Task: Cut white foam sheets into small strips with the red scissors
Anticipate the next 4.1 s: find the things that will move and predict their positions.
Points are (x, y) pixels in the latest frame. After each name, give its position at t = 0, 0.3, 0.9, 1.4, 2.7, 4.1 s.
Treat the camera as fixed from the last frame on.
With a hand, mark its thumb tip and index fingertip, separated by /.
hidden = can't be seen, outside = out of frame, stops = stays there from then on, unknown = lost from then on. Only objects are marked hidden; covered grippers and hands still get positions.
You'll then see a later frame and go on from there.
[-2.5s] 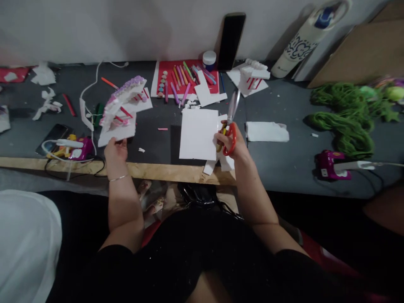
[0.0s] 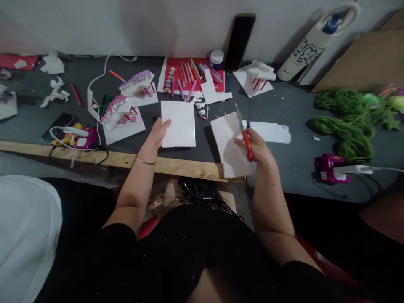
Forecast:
red-handled scissors: (244, 134) (252, 130) (230, 134) (247, 142) (239, 132) (239, 131)
foam staircase model with pink flowers: (121, 118) (121, 118) (121, 118) (121, 118) (125, 117) (157, 125)
square white foam sheet: (178, 124) (190, 135) (187, 141) stops
long white foam sheet: (232, 146) (236, 136) (216, 145) (185, 110) (205, 130) (206, 127)
left hand: (172, 120)/(170, 119) (184, 131)/(181, 126) (200, 129)/(196, 130) (169, 138)/(166, 131) (134, 118)/(126, 107) (148, 107)/(147, 107)
right hand: (229, 140)/(241, 136) (238, 134)/(249, 132) (217, 146)/(224, 135) (239, 138)/(239, 140) (223, 141)/(234, 138) (222, 140)/(231, 134)

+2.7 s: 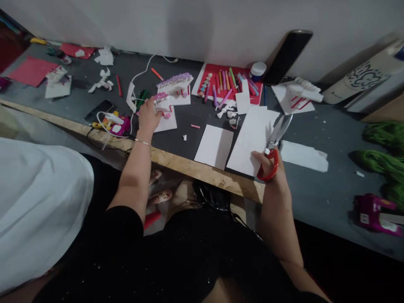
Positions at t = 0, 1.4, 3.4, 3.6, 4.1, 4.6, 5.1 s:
red-handled scissors: (271, 147) (272, 146) (273, 149) (274, 148) (275, 146) (271, 141) (273, 139)
foam staircase model with pink flowers: (159, 111) (186, 124) (190, 107) stops
long white foam sheet: (252, 141) (251, 141) (252, 141) (252, 140) (253, 140) (250, 135) (255, 128)
small white foam strip: hidden hidden (168, 95) (168, 95) (193, 114) (215, 131) (243, 158)
left hand: (165, 113)/(161, 102) (181, 105)/(179, 106) unknown
right hand: (252, 152)/(264, 152) (251, 152)/(261, 148) (254, 153)/(263, 151) (254, 153)/(263, 152) (255, 152)/(264, 149) (250, 147)/(260, 143) (252, 142)/(260, 138)

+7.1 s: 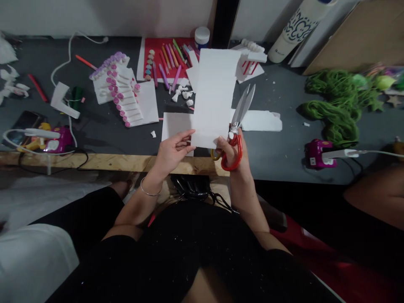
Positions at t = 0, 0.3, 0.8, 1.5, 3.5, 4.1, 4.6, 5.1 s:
red-handled scissors: (236, 130) (235, 130) (234, 130) (230, 126) (218, 154) (218, 154) (221, 157) (247, 168)
long white foam sheet: (215, 97) (217, 93) (210, 99) (206, 95) (187, 75) (187, 78) (185, 68) (189, 13)
small white foam strip: (205, 141) (205, 140) hidden hidden (200, 132) (199, 132) (199, 127) (186, 107)
left hand: (195, 148)/(195, 134) (196, 149)/(195, 131) (203, 150)/(198, 127) (200, 149)/(191, 127) (202, 129)/(195, 129) (202, 128)/(196, 127) (200, 123)/(193, 121) (191, 103)/(185, 101)
right hand: (216, 137)/(221, 126) (212, 140)/(220, 128) (214, 136)/(217, 128) (209, 134)/(216, 121) (208, 161)/(208, 156) (205, 160)/(211, 158) (214, 167)/(213, 159) (233, 172)/(234, 160)

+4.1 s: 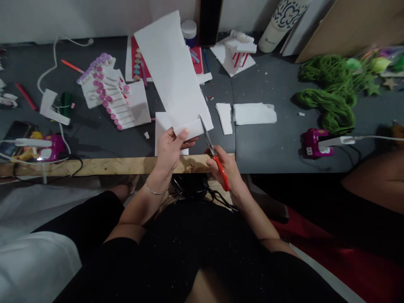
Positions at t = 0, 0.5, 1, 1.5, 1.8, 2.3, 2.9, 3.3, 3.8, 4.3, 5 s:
red-handled scissors: (212, 151) (215, 154) (241, 164) (242, 121) (242, 122) (238, 122) (232, 126) (226, 130) (218, 152) (215, 150) (214, 150)
long white foam sheet: (173, 77) (169, 65) (165, 6) (233, 71) (241, 68) (230, 69) (218, 76) (215, 78) (209, 60) (220, 70) (233, 81)
small white foam strip: (189, 130) (189, 126) (171, 106) (199, 133) (198, 126) (194, 124) (192, 127) (190, 129) (177, 118) (178, 119) (185, 121)
left hand: (192, 127)/(187, 126) (190, 122)/(184, 119) (177, 102)/(172, 100) (207, 132)/(199, 127) (208, 127)/(204, 129) (202, 124)/(197, 127) (201, 126)/(196, 132) (200, 126)/(196, 132) (186, 118)/(184, 121) (189, 121)/(187, 126) (192, 123)/(190, 128)
right hand: (199, 159)/(206, 156) (208, 165)/(208, 157) (227, 169)/(228, 157) (210, 125)/(232, 110) (212, 124)/(235, 110) (211, 127)/(230, 112) (208, 128)/(223, 116) (204, 127)/(214, 118) (210, 160)/(210, 156) (207, 160)/(210, 159) (209, 155)/(206, 160)

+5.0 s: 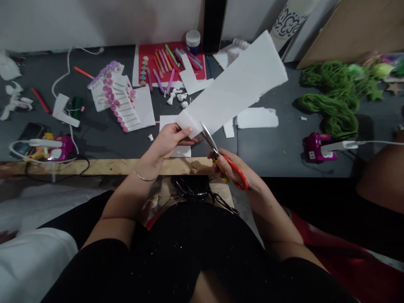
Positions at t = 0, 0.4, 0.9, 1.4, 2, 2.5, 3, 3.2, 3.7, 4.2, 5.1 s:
red-handled scissors: (217, 152) (215, 152) (214, 152) (214, 153) (212, 151) (211, 149) (206, 117) (202, 112) (199, 113) (205, 114) (219, 99)
long white foam sheet: (235, 87) (239, 95) (236, 96) (236, 96) (239, 99) (235, 101) (225, 77) (221, 73) (219, 73) (217, 96) (217, 96)
small white foam strip: (188, 124) (188, 126) (188, 126) (189, 126) (190, 129) (190, 128) (189, 98) (186, 95) (185, 97) (178, 91) (188, 110)
left hand: (195, 126)/(193, 131) (197, 131)/(197, 133) (197, 131)/(197, 134) (197, 131)/(197, 135) (201, 134)/(199, 138) (200, 134)/(199, 136) (196, 105)/(192, 108) (194, 100)/(190, 105) (192, 101)/(189, 105) (187, 97)/(184, 102) (186, 139)/(181, 122)
right hand: (211, 157)/(209, 162) (204, 160)/(208, 156) (203, 158)/(208, 157) (202, 159)/(206, 157) (200, 157)/(204, 154) (198, 152)/(202, 152) (192, 114)/(199, 126) (190, 109)/(197, 123) (189, 110)/(198, 125) (198, 104)/(197, 117) (201, 108)/(204, 98)

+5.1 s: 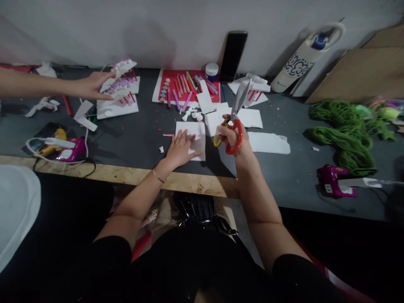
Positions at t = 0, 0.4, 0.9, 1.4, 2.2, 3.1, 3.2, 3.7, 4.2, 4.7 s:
red-handled scissors: (234, 120) (223, 128) (220, 132) (205, 140) (224, 117) (236, 112) (235, 115) (231, 125) (237, 124) (241, 127)
long white foam sheet: (243, 119) (243, 119) (243, 119) (243, 119) (243, 119) (225, 103) (214, 106) (200, 113) (210, 104) (218, 102)
small white foam strip: (203, 127) (207, 136) (204, 141) (196, 154) (155, 137) (172, 127) (183, 125) (199, 131) (207, 139) (211, 137)
left hand: (196, 154)/(193, 137) (175, 143)/(174, 127) (173, 113)/(167, 99) (197, 160)/(201, 151) (157, 143)/(154, 136) (175, 128)/(165, 128) (183, 125)/(173, 127) (199, 135)/(187, 136) (208, 138)/(197, 135) (208, 144)/(203, 128)
right hand: (215, 127)/(219, 118) (210, 138)/(212, 129) (206, 143)/(209, 134) (192, 154)/(195, 143) (228, 126)/(224, 118) (229, 118)/(230, 110) (226, 122)/(229, 113) (218, 131)/(223, 120) (214, 137)/(224, 123) (218, 135)/(229, 120)

